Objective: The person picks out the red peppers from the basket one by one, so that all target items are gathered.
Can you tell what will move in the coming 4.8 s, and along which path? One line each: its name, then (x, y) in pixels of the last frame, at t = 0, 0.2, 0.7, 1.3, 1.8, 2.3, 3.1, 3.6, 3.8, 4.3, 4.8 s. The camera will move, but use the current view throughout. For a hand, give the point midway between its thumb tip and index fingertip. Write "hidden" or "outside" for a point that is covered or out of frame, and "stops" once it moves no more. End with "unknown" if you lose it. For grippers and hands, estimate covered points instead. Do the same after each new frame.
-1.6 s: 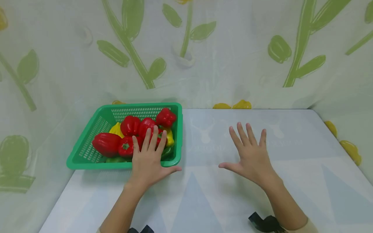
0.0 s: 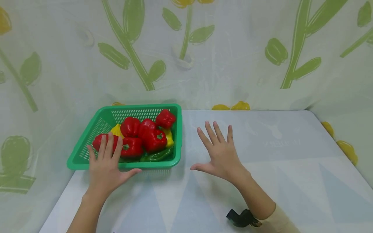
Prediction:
left hand: (127, 154) (123, 155) (108, 159) (87, 162) (81, 158) (80, 153) stops
right hand: (193, 148) (191, 149) (185, 151) (176, 151) (172, 150) stops

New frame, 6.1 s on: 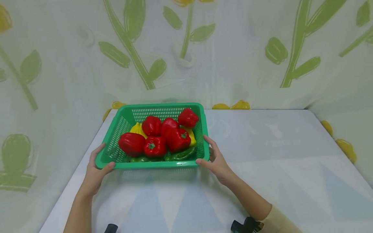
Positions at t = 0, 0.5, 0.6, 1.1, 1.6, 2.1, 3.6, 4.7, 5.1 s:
right hand: (200, 148) (200, 148) (201, 148) (200, 149) (201, 149) (201, 149) (204, 148) (208, 121) (203, 113)

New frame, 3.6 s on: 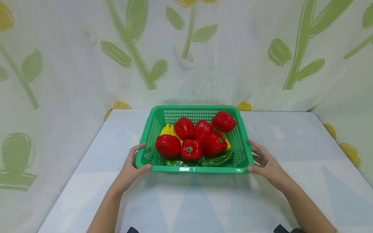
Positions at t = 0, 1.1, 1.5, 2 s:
right hand: (246, 153) (251, 125) (244, 117) (231, 115)

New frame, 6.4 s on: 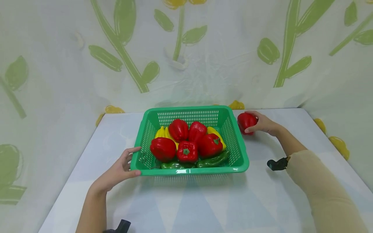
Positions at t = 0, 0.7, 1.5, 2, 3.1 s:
right hand: (245, 122) (247, 123) (250, 118) (251, 113) unknown

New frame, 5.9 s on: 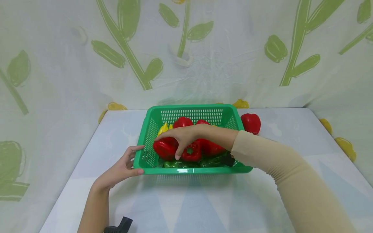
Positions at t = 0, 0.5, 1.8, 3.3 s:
red bell pepper: (166, 148) (165, 147) (167, 141) (200, 124)
right hand: (163, 150) (162, 148) (164, 142) (197, 121)

